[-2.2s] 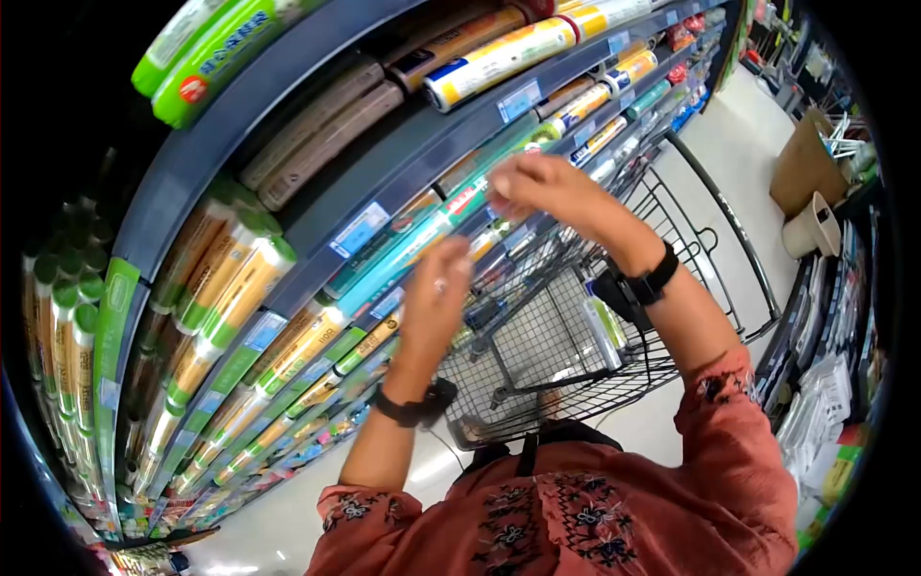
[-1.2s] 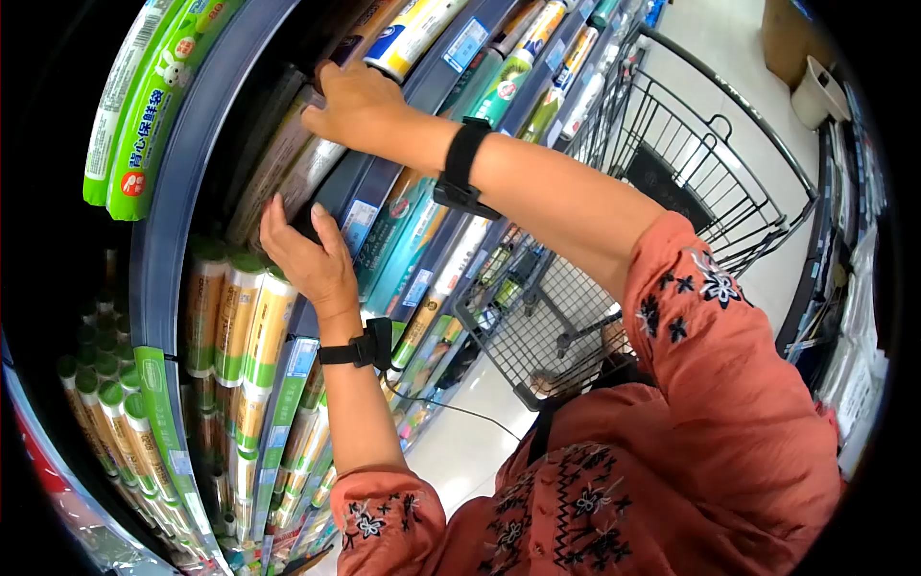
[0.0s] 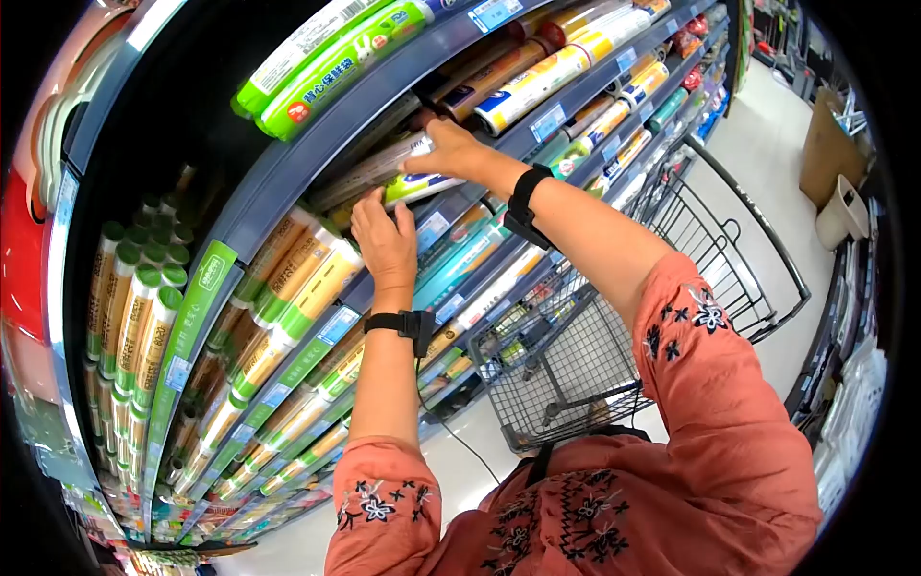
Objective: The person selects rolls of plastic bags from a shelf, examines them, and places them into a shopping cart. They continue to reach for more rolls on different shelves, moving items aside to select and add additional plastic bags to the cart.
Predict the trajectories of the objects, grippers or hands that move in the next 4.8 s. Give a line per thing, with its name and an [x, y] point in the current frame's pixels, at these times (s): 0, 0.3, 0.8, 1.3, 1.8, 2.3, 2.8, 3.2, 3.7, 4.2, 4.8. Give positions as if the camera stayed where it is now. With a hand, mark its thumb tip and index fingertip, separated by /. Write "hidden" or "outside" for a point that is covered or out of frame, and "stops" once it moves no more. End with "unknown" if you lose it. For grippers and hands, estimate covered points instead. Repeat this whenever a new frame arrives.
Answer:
pair of white and lime bag rolls: [386, 179] [390, 183] [556, 212] [631, 289] [649, 299] [617, 345] stops
pair of white and lime bag rolls: hidden hidden [377, 152] [377, 152] [377, 152] [377, 152] [373, 159] [377, 165] [387, 177] [371, 172] [425, 196]
left hand: [401, 205]/[379, 190] [401, 209]/[382, 190] [430, 246]/[418, 225] [504, 322]/[505, 307] [504, 336]/[503, 326] [459, 249]/[455, 234] [419, 192]/[393, 176] [406, 189]/[383, 180] [392, 189]/[380, 186] [381, 183]/[375, 182] [438, 204]/[457, 190]
right hand: [406, 170]/[425, 135] [409, 166]/[416, 130] [625, 181]/[627, 160] [651, 268]/[666, 256] [665, 299]/[684, 296] [647, 254]/[647, 265] [397, 114]/[414, 88] [388, 103]/[394, 87] [412, 180]/[436, 143] [415, 183]/[416, 152] [477, 243]/[485, 172]

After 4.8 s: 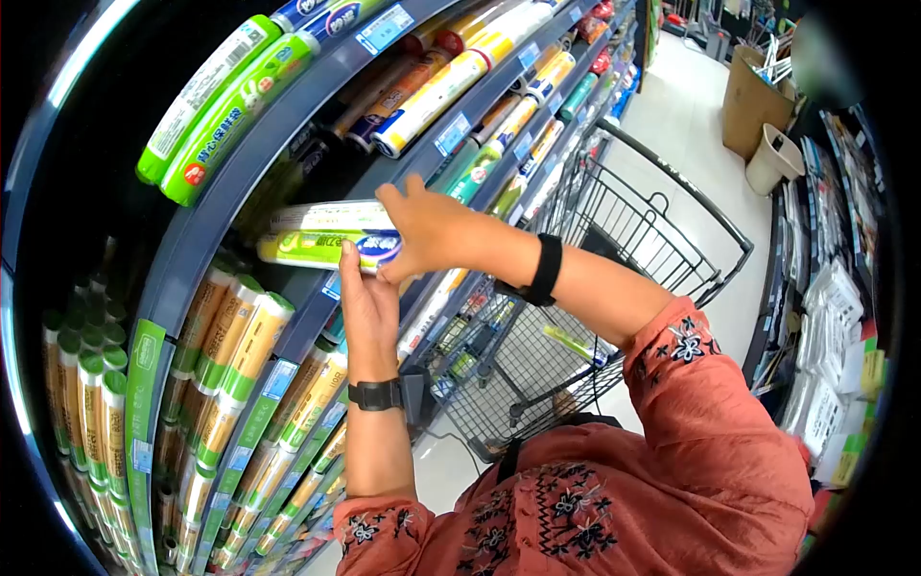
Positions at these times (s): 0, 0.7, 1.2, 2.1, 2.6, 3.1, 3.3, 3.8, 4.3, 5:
pair of white and lime bag rolls: [334, 236] [541, 292] [590, 306] hidden hidden hidden hidden [584, 321] stops
pair of white and lime bag rolls: hidden hidden [285, 178] [276, 192] [273, 202] [285, 213] [287, 217] [328, 217] [526, 279] [596, 291]
left hand: [346, 245]/[365, 224] [533, 313]/[540, 316] [476, 329]/[470, 323] [328, 240]/[308, 231] [329, 239]/[310, 231] [321, 239]/[308, 239] [310, 235]/[292, 245] [332, 249]/[310, 236] [560, 325]/[547, 294] [534, 310]/[527, 300]
right hand: [392, 276]/[389, 201] [542, 317]/[552, 311] [601, 318]/[611, 287] [276, 151]/[276, 127] [278, 150]/[277, 131] [300, 210]/[312, 171] [298, 222]/[315, 185] [334, 211]/[343, 200] [579, 293]/[571, 263] [622, 287]/[634, 270]

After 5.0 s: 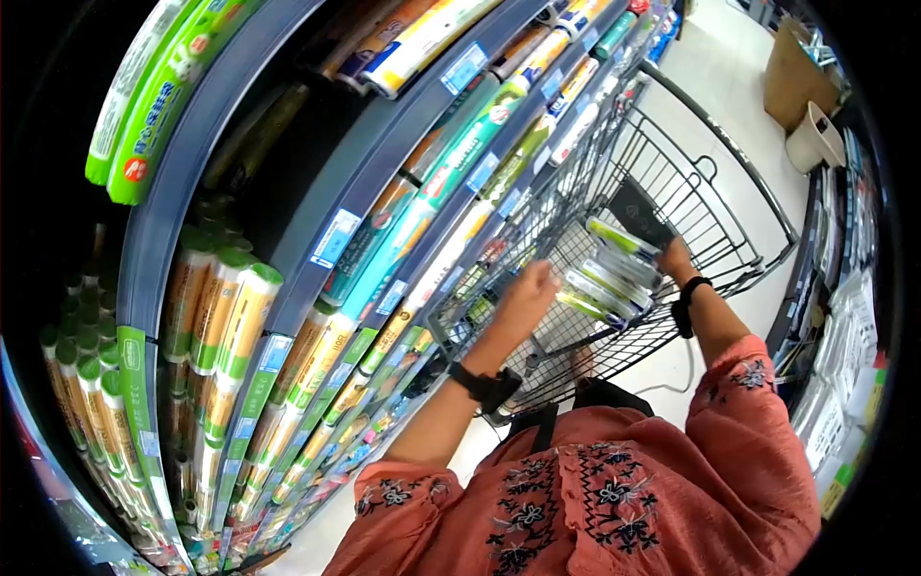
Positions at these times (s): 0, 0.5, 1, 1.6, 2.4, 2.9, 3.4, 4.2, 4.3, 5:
single white and lime bag roll: hidden hidden hidden hidden [265, 192] [295, 176] [444, 175] [602, 254] [605, 257] hidden
left hand: [557, 281]/[550, 266] [321, 212]/[295, 195] [324, 211]/[297, 198] [323, 210]/[297, 197] [322, 227]/[301, 224] [353, 330]/[343, 320] [433, 302]/[432, 280] [482, 341]/[479, 335] [486, 345]/[482, 338] [320, 386]/[306, 374]
right hand: [655, 252]/[669, 234] [306, 146]/[312, 122] unknown

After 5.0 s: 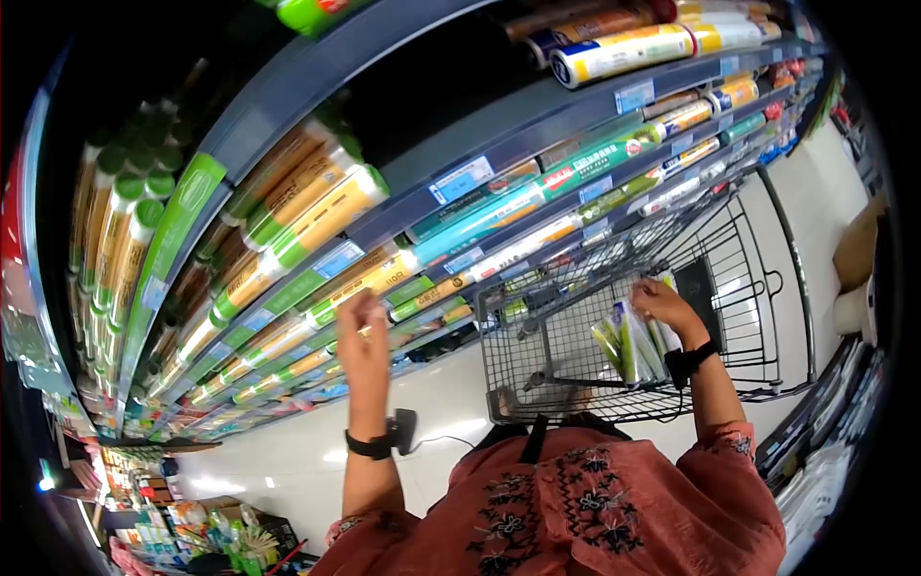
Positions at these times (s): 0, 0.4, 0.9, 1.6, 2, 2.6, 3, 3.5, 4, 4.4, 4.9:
pair of tan and green bag rolls: [317, 212] [317, 212] [313, 207] [299, 230] [358, 310] [422, 344] [432, 354] [508, 358] [533, 368] [533, 366] [538, 377]
left hand: [379, 311]/[369, 293] [253, 268]/[234, 255] [263, 253]/[243, 240] [294, 294]/[321, 275] [340, 348]/[363, 308] [385, 343]/[415, 328] [395, 343]/[426, 333] [499, 345]/[511, 344] [531, 363]/[539, 369] [536, 363]/[534, 368] [470, 329]/[477, 318]
right hand: [631, 298]/[632, 293] [391, 196]/[408, 162] [313, 169]/[382, 133] [286, 200]/[341, 144] [389, 295]/[435, 250] [451, 380]/[457, 342] [469, 393]/[465, 356] [511, 357]/[513, 357] [543, 381]/[538, 368] [540, 388]/[536, 363] [493, 318]/[494, 322]

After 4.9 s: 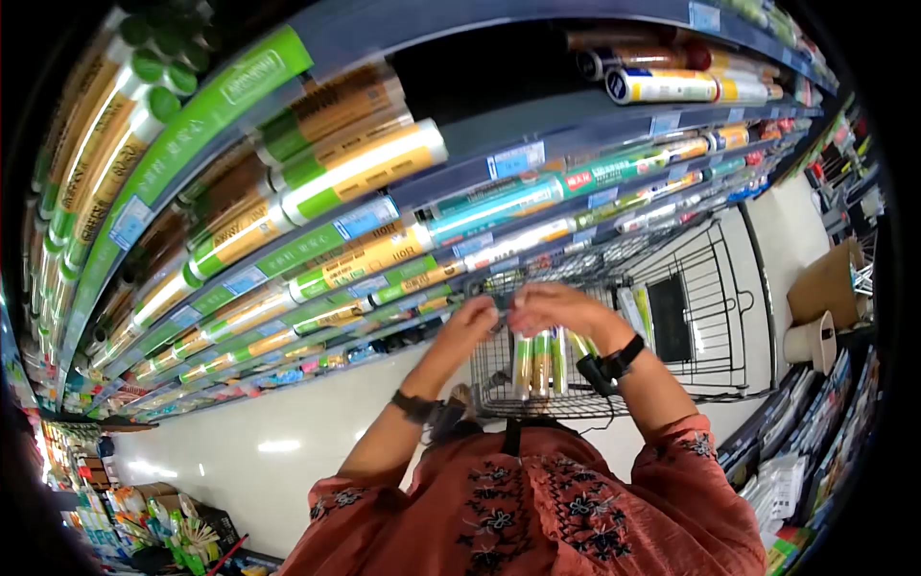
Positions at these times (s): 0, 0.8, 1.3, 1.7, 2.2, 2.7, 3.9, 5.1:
bunch of three tan and green bag rolls: [353, 158] [350, 151] [339, 158] [338, 157] [335, 162] [348, 191] [530, 343] [515, 330]
left hand: [492, 311]/[491, 303] [311, 210]/[344, 208] [302, 206]/[345, 208] [288, 210]/[343, 212] [275, 214]/[347, 206] [299, 198]/[348, 162] [525, 326]/[533, 337] [316, 152]/[340, 148]
right hand: [521, 300]/[514, 306] [366, 71]/[378, 75] [364, 89]/[362, 92] [364, 69]/[371, 79] [351, 63]/[366, 69] [339, 151]/[367, 109] [548, 329]/[542, 337] [413, 50]/[417, 47]

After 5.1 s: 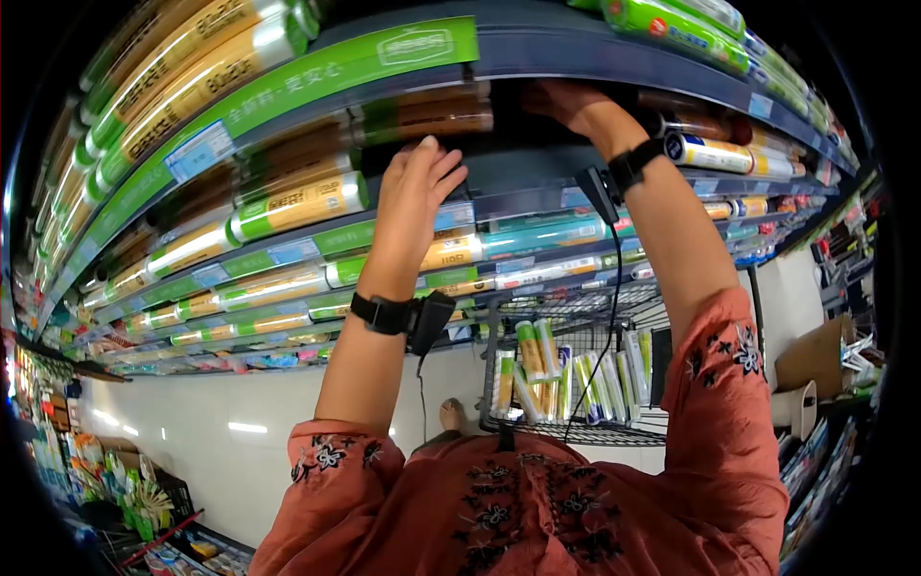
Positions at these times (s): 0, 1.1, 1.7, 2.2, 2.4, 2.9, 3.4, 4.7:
pair of tan and green bag rolls: [424, 112] [427, 130] [422, 139] [460, 165] [516, 227] [576, 340] [544, 346] [518, 282]
left hand: [427, 141]/[440, 143] [397, 117]/[423, 131] [406, 106]/[434, 125] [465, 158]/[494, 160] [545, 271]/[547, 253] [583, 355]/[579, 359] [549, 369]/[548, 372] [464, 166]/[439, 130]
right hand: [521, 73]/[518, 70] [482, 76]/[484, 80] [465, 107]/[459, 107] [537, 173]/[530, 130] [592, 279]/[591, 215] [606, 371]/[599, 356] [553, 379]/[555, 367] [516, 51]/[522, 50]

